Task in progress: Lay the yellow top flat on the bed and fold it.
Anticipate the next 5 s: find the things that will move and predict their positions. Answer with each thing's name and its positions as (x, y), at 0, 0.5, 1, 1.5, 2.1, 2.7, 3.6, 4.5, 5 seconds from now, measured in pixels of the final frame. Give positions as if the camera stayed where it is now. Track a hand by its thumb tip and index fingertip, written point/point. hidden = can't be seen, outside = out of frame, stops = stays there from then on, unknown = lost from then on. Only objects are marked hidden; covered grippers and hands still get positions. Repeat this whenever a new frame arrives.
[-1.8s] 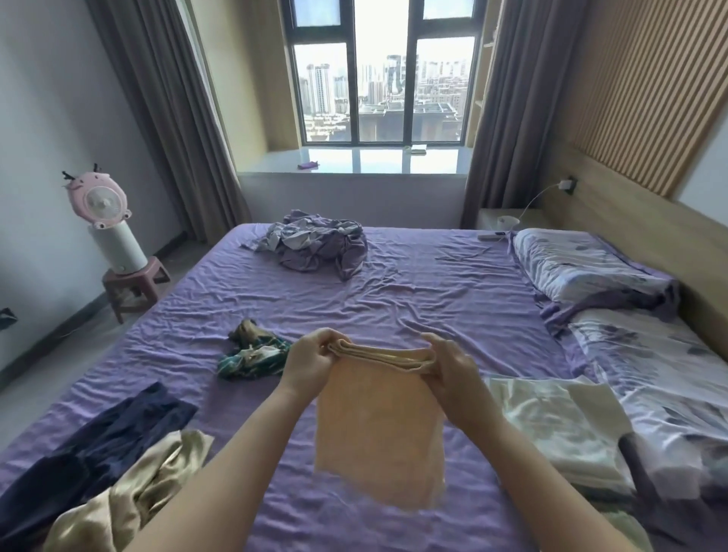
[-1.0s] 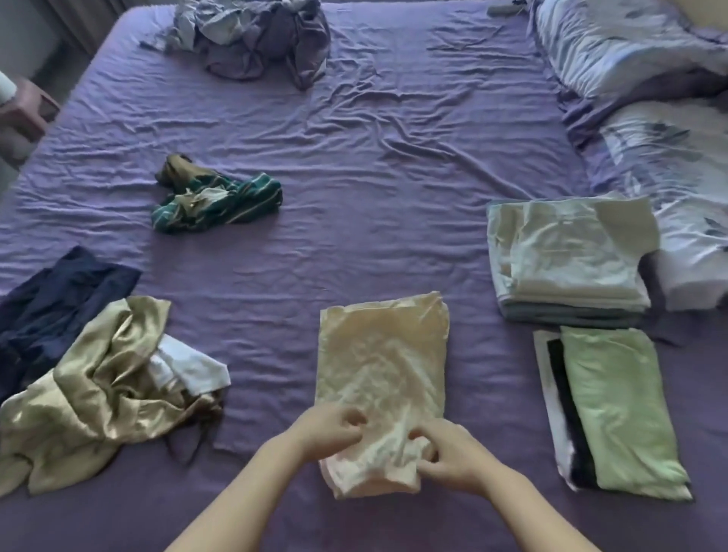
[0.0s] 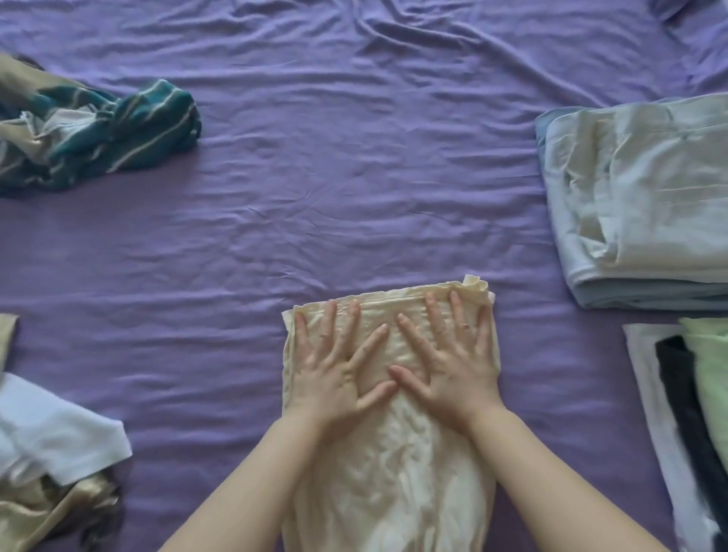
pale yellow top: (390, 432) (397, 456) (397, 457) (396, 458) (390, 380) (468, 343) outside outside outside
left hand: (391, 377)/(382, 322) outside/(387, 506) outside (358, 402)/(352, 393) (340, 335)/(277, 316) (362, 283)/(341, 245) (676, 140)/(670, 93) (698, 190)/(685, 144) (524, 264)/(494, 223)
right hand: (393, 363)/(401, 312) outside/(420, 510) outside (427, 430)/(423, 378) (441, 332)/(495, 296) (521, 308)/(527, 268) outside (721, 172)/(704, 139) (586, 280)/(591, 234)

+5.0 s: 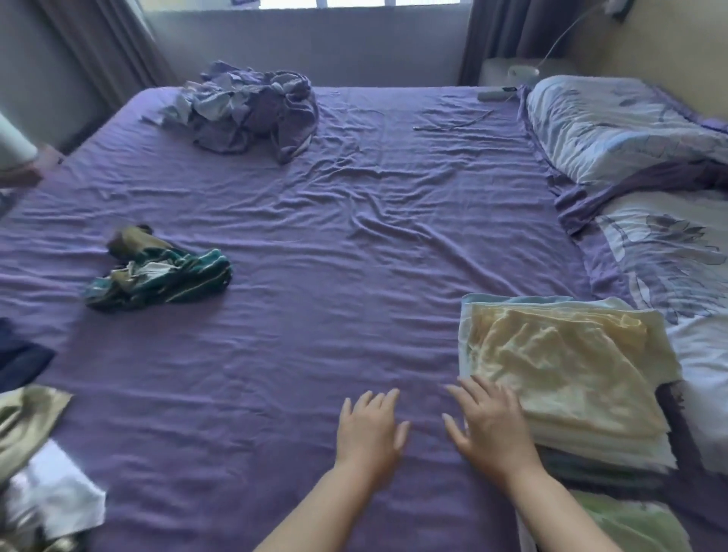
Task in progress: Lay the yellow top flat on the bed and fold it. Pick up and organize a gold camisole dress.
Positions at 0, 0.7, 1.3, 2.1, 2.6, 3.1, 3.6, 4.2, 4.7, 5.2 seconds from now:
gold satin camisole dress: (25, 427) (25, 427) outside outside outside (245, 372) (186, 263) (114, 332) (57, 377) (17, 371)
left hand: (406, 415)/(394, 379) outside outside unknown
right hand: (447, 437)/(452, 401) outside/(50, 536) outside outside unknown

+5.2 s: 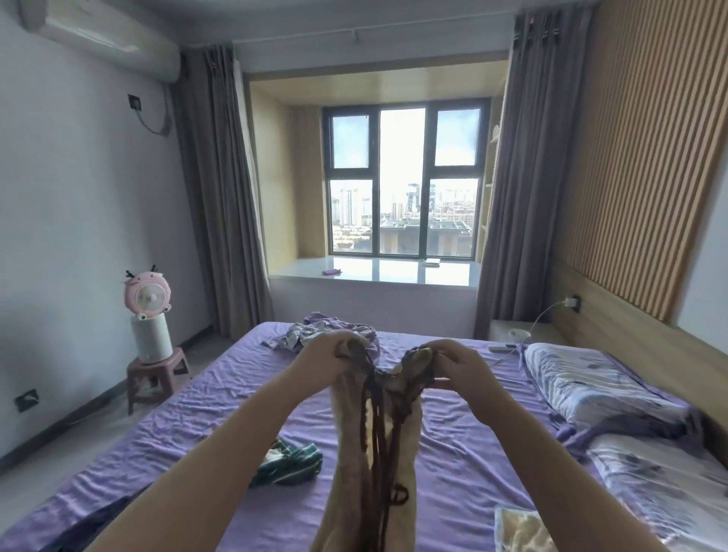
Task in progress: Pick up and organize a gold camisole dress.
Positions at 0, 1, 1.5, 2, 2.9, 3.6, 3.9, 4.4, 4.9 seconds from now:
gold satin camisole dress: (379, 461) (373, 468) (376, 489) (385, 495) (374, 528) (364, 378) (371, 367) (357, 532) outside
left hand: (355, 365)/(367, 348) (350, 354)/(366, 353) (341, 314)/(337, 336) (360, 305)/(366, 314) (335, 357)/(337, 311) (315, 215)/(341, 196) (317, 169)/(341, 142) (309, 412)/(318, 387) outside
right hand: (432, 361)/(419, 354) (426, 370)/(427, 363) (451, 390)/(437, 396) (452, 400)/(454, 388) (410, 369)/(410, 344) (451, 239)/(440, 211) (464, 191)/(459, 152) (401, 436)/(389, 407) outside

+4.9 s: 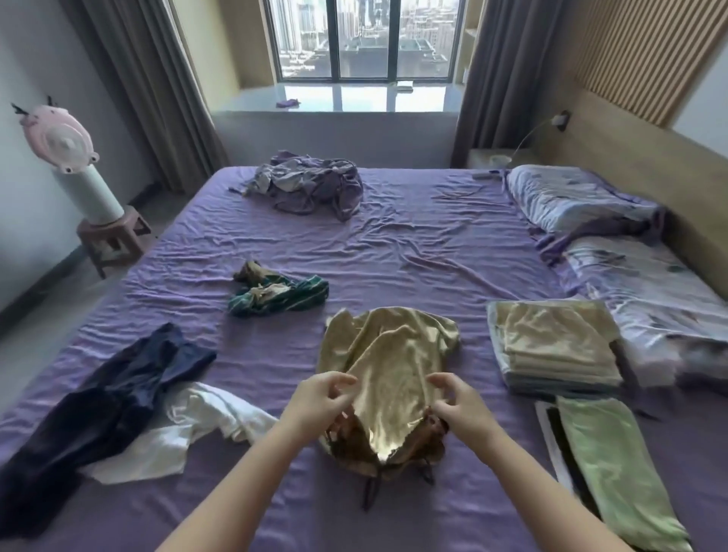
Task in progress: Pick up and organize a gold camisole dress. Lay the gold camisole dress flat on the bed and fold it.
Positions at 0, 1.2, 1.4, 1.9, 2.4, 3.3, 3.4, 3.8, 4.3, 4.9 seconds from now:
gold satin camisole dress: (387, 381) (383, 390) (383, 393) (384, 384) (382, 401) (371, 452) stops
left hand: (351, 396)/(358, 383) (322, 470)/(338, 443) (329, 481)/(345, 466) (341, 453)/(342, 448) (323, 476)/(325, 466) (335, 534)/(324, 502) (333, 533)/(335, 522) outside outside outside
right hand: (437, 410)/(425, 384) (435, 470)/(431, 465) (431, 464)/(432, 461) (440, 452)/(439, 447) (474, 477)/(462, 477) outside/(429, 529) outside/(419, 515) outside/(431, 524) outside outside

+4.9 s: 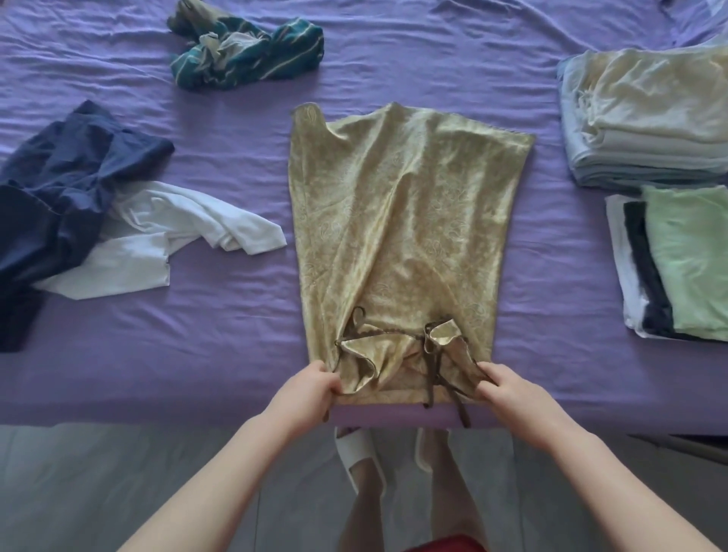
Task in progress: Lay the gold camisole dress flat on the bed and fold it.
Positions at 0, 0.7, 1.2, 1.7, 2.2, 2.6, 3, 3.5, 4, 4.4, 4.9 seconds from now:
gold satin camisole dress: (404, 253) (406, 239) (404, 216) (408, 212) (404, 209) (405, 214) (393, 283) (392, 238) (388, 220) stops
left hand: (326, 387)/(339, 393) (316, 361)/(305, 349) (328, 207)/(316, 188) (318, 199)/(304, 191) (385, 296)/(383, 275) (315, 308)/(331, 293) (336, 367)/(334, 370) (301, 226)/(317, 217) (329, 177)/(327, 156) (389, 219)/(380, 193) (358, 238)/(343, 216)
right hand: (479, 392)/(472, 377) (492, 335)/(487, 325) (488, 200)/(488, 177) (486, 202)/(497, 176) (425, 314)/(422, 288) (465, 312)/(459, 301) (485, 354)/(476, 358) (479, 207)/(466, 205) (448, 181)/(441, 162) (424, 218)/(422, 204) (450, 243)/(443, 219)

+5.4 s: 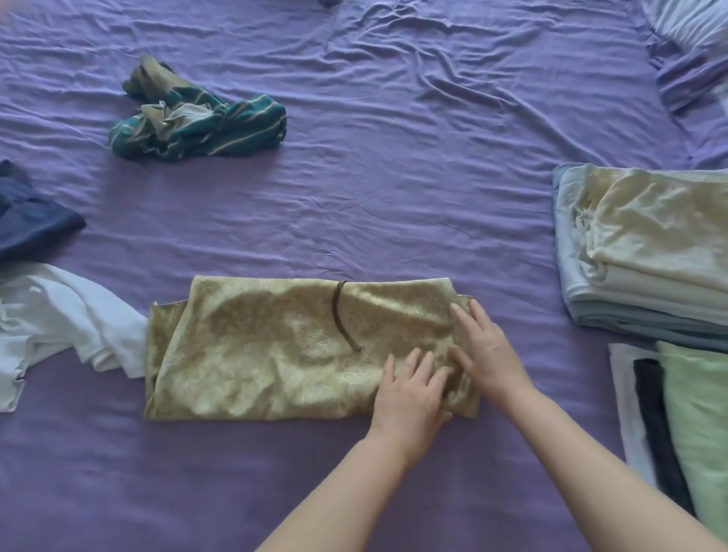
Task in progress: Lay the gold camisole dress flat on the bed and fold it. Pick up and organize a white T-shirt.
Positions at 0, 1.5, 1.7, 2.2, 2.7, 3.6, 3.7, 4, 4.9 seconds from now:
gold satin camisole dress: (313, 347) (192, 352) (215, 353) (260, 374) outside outside outside outside outside
left hand: (445, 417)/(439, 368) (171, 360)/(138, 352) (190, 348)/(167, 359) (224, 336)/(239, 329) (637, 343)/(670, 338) outside outside outside (622, 423)/(579, 369)
right hand: (451, 346)/(452, 301) (295, 326)/(319, 294) (310, 338)/(335, 332) (342, 344)/(360, 320) outside outside outside outside (705, 471)/(675, 459)

